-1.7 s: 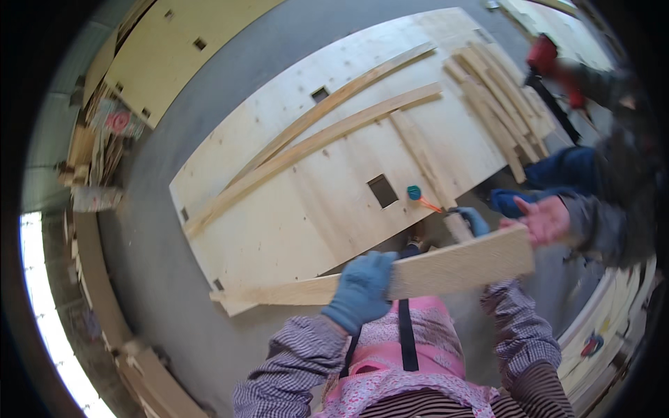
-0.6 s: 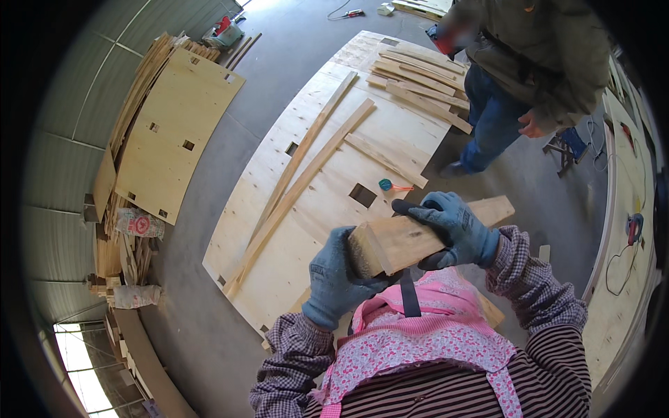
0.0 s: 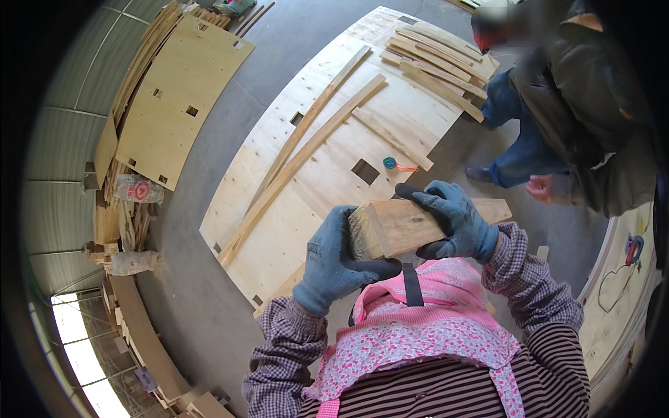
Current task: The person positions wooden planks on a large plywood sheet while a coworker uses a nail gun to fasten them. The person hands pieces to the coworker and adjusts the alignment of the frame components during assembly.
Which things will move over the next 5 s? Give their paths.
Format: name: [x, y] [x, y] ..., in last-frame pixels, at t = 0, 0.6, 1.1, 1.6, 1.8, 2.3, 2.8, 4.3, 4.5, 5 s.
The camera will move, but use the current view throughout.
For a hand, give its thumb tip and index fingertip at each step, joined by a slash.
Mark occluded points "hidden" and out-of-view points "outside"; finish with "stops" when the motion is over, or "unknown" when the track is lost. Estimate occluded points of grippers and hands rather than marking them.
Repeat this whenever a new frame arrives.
long wooden plank: [361, 234] [368, 241] [367, 242] [366, 238] [367, 235] [365, 229] [359, 225] [350, 210] [351, 210] [355, 217]
short wooden plank: [429, 223] [428, 228] [427, 228] [428, 227] [426, 225] [425, 221] [419, 217] [415, 207] [417, 207] [412, 213]
left hand: [386, 263]/[364, 217] [395, 265]/[371, 223] [393, 268]/[366, 226] [401, 267]/[364, 227] [392, 261]/[365, 219] [391, 253]/[364, 213] [386, 255]/[358, 199] [373, 228]/[347, 206] [375, 228]/[350, 206] [380, 242]/[351, 197]
right hand: [419, 257]/[404, 192] [420, 260]/[407, 196] [419, 263]/[404, 195] [419, 260]/[404, 194] [418, 259]/[404, 193] [417, 255]/[405, 189] [412, 250]/[401, 184] [403, 236]/[391, 171] [404, 236]/[395, 173] [406, 243]/[397, 179]

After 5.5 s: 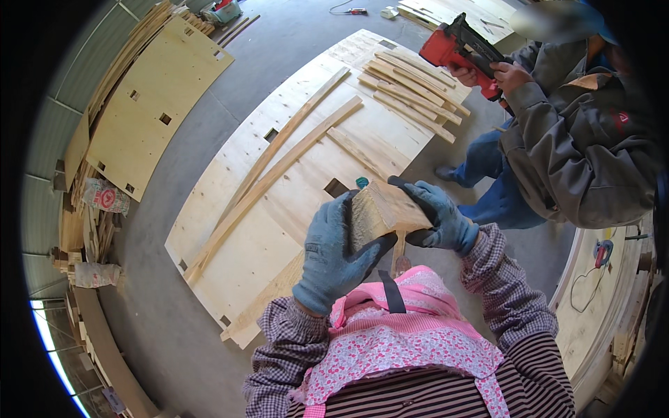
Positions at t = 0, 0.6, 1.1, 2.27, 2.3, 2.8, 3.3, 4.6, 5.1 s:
long wooden plank: [363, 219] [362, 220] [362, 224] [372, 215] [372, 216] [375, 218] [377, 217] [364, 217] [369, 215]
left hand: [381, 237]/[357, 196] [384, 237]/[359, 196] [393, 241]/[361, 204] [392, 230]/[370, 178] [392, 231]/[370, 179] [397, 237]/[376, 184] [403, 236]/[375, 187] [395, 234]/[370, 179] [397, 234]/[372, 183]

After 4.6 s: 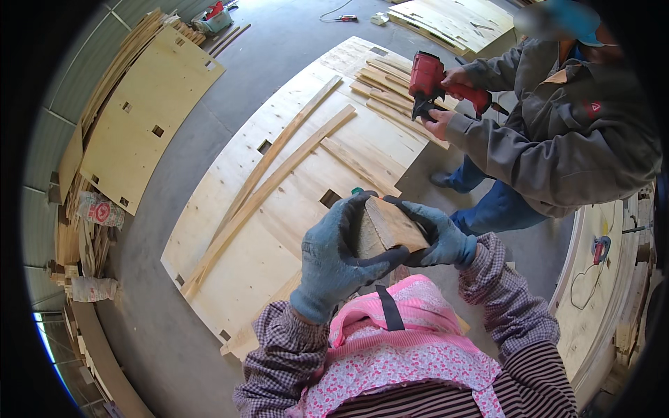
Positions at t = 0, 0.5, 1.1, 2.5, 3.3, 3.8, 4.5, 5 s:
long wooden plank: [368, 236] [373, 234] [368, 226] [322, 266] [323, 266] [319, 259] [331, 235] [328, 239]
short wooden plank: [407, 229] [409, 226] [412, 223] [407, 220] [413, 228] [410, 213] [412, 190] [412, 193]
left hand: [400, 252]/[372, 198] [402, 252]/[374, 201] [398, 245]/[369, 196] [352, 207]/[382, 189] [373, 180]/[381, 190] [311, 275]/[291, 220] [332, 259]/[313, 232] [333, 262]/[314, 235]

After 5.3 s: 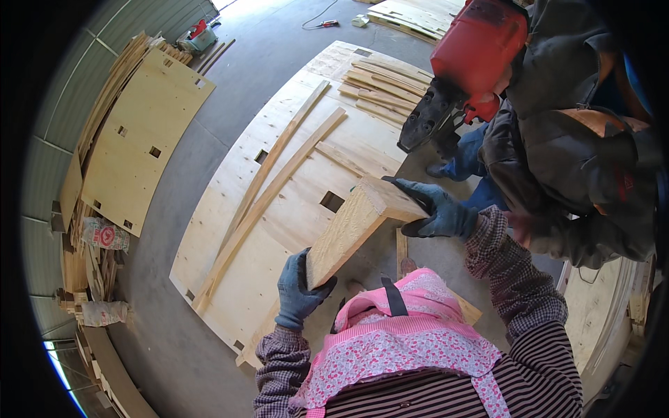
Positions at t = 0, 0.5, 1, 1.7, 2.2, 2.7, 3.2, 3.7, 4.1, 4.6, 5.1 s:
long wooden plank: [326, 257] [325, 259] [324, 259] [325, 258] [326, 261] [324, 262] [325, 264] [324, 267] [321, 272] [318, 267] [315, 264]
short wooden plank: [406, 205] [405, 206] [408, 208] [407, 207] [405, 209] [405, 211] [404, 213] [404, 217] [397, 227] [395, 222] [394, 220]
left hand: [334, 278]/[312, 252] [332, 282]/[309, 256] [330, 280]/[307, 254] [334, 282]/[311, 255] [333, 285]/[311, 258] [333, 287]/[310, 260] [331, 287]/[309, 261] [331, 289]/[310, 264] [328, 293]/[306, 268] [325, 289]/[304, 266] [324, 285]/[303, 262]
right hand: [404, 234]/[388, 181] [405, 238]/[392, 183] [404, 237]/[395, 185] [407, 238]/[394, 182] [406, 240]/[394, 186] [404, 242]/[394, 187] [405, 243]/[394, 188] [404, 247]/[393, 195] [399, 254]/[388, 203] [394, 249]/[385, 199] [391, 246]/[384, 200]

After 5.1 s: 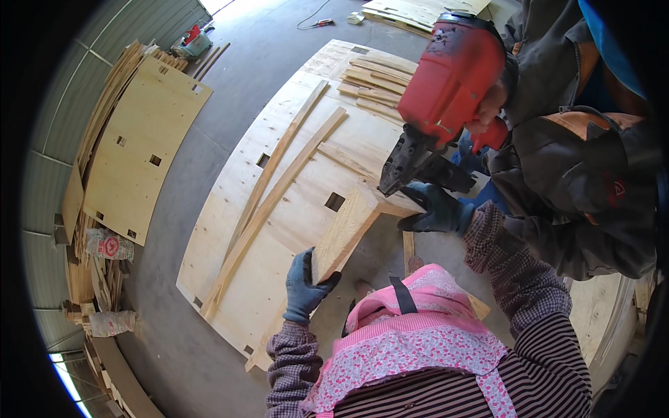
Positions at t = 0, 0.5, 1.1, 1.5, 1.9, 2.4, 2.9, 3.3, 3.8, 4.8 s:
long wooden plank: [328, 254] [330, 253] [329, 252] [328, 251] [329, 249] [330, 247] [331, 252] [334, 266] [316, 290] [342, 283]
short wooden plank: [403, 206] [407, 205] [406, 202] [404, 201] [404, 200] [403, 200] [401, 202] [405, 218] [402, 230] [406, 228]
left hand: [338, 275]/[316, 253] [337, 273]/[317, 250] [339, 272]/[318, 250] [338, 271]/[316, 249] [339, 270]/[317, 248] [339, 268]/[318, 247] [340, 273]/[319, 251] [342, 286]/[322, 262] [330, 307]/[303, 287] [351, 299]/[325, 282]
right hand: [402, 231]/[393, 187] [403, 224]/[395, 190] [403, 225]/[396, 186] [401, 226]/[394, 186] [402, 225]/[396, 184] [401, 222]/[396, 196] [400, 227]/[387, 181] [408, 242]/[394, 193] [400, 263]/[376, 213] [407, 234]/[408, 228]

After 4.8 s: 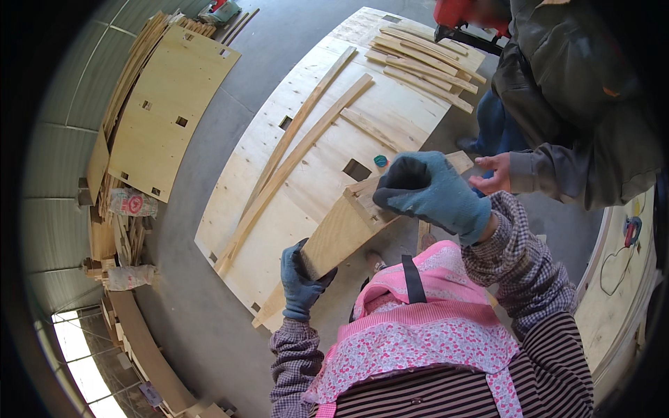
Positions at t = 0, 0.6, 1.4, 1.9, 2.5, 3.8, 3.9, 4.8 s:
long wooden plank: [325, 249] [320, 229] [331, 230] [339, 266] [332, 245] [303, 187] [303, 186] [310, 180]
short wooden plank: [378, 193] [404, 161] [397, 152] [421, 150] [364, 61] [349, 59] [348, 60] [385, 123]
left hand: [333, 266]/[307, 245] [328, 249]/[300, 228] [340, 249]/[311, 223] [275, 293]/[296, 288] [282, 268]/[282, 269] [285, 226]/[285, 220] [285, 225]/[284, 219] [337, 179]/[321, 170]
right hand: [378, 200]/[382, 194] [418, 198]/[422, 190] [349, 217]/[345, 211] [381, 234]/[374, 220] [379, 212]/[378, 206] [348, 109]/[351, 86] [346, 109]/[349, 85] [363, 137]/[363, 125]

